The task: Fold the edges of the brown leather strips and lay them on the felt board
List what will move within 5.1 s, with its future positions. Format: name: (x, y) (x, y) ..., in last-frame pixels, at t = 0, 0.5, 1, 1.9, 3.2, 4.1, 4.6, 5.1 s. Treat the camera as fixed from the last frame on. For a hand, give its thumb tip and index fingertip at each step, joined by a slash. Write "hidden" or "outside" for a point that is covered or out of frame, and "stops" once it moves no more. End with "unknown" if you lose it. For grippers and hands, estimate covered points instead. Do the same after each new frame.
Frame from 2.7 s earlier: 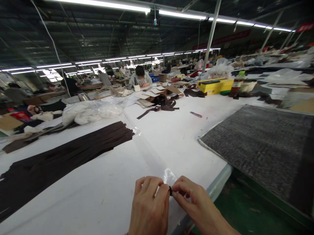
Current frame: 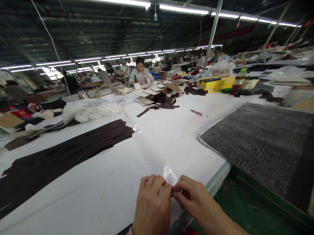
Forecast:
dark brown leather strip: (126, 230) (126, 231) (128, 230) (128, 226) (171, 201) (130, 225) (130, 225) (133, 224)
left hand: (166, 189)/(172, 194) (166, 192)/(173, 198) (168, 193)/(175, 201) (165, 193)/(176, 190) (175, 191)/(177, 185) (176, 186)/(181, 194) (175, 190)/(181, 198) (168, 186)/(174, 192)
right hand: (176, 192)/(172, 198) (176, 195)/(173, 203) (178, 196)/(175, 203) (187, 183)/(187, 187) (177, 188)/(178, 194) (179, 191)/(181, 203) (180, 196)/(182, 209) (182, 197)/(184, 210)

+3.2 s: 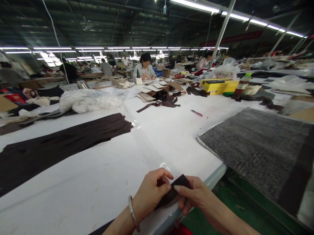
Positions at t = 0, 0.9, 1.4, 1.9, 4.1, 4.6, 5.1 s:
dark brown leather strip: (167, 197) (124, 218) (124, 218) (127, 217) (146, 201) (147, 203) (149, 202)
left hand: (171, 188)/(174, 182) (172, 183)/(176, 191) (171, 187)/(176, 195) (165, 182)/(171, 189) (167, 198)/(173, 192) (179, 201)/(180, 186) (186, 196)/(188, 180)
right hand: (174, 185)/(174, 191) (176, 188)/(176, 200) (176, 193)/(177, 205) (178, 194)/(178, 207) (189, 176)/(188, 179) (192, 175)/(186, 173) (190, 172)/(186, 175)

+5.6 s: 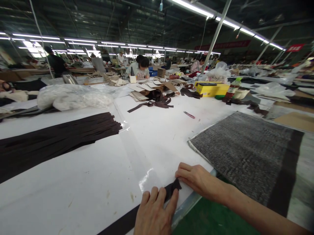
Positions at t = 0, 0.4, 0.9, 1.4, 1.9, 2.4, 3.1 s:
left hand: (172, 207)/(177, 189) (171, 206)/(181, 189) (166, 204)/(166, 188) (172, 207)/(168, 189) (174, 205)/(171, 185) stops
right hand: (179, 177)/(178, 183) (183, 181)/(175, 171) (181, 184)/(177, 184) (184, 179)/(177, 176) (181, 178)/(177, 176) (178, 175)/(173, 172) (179, 176)/(173, 172)

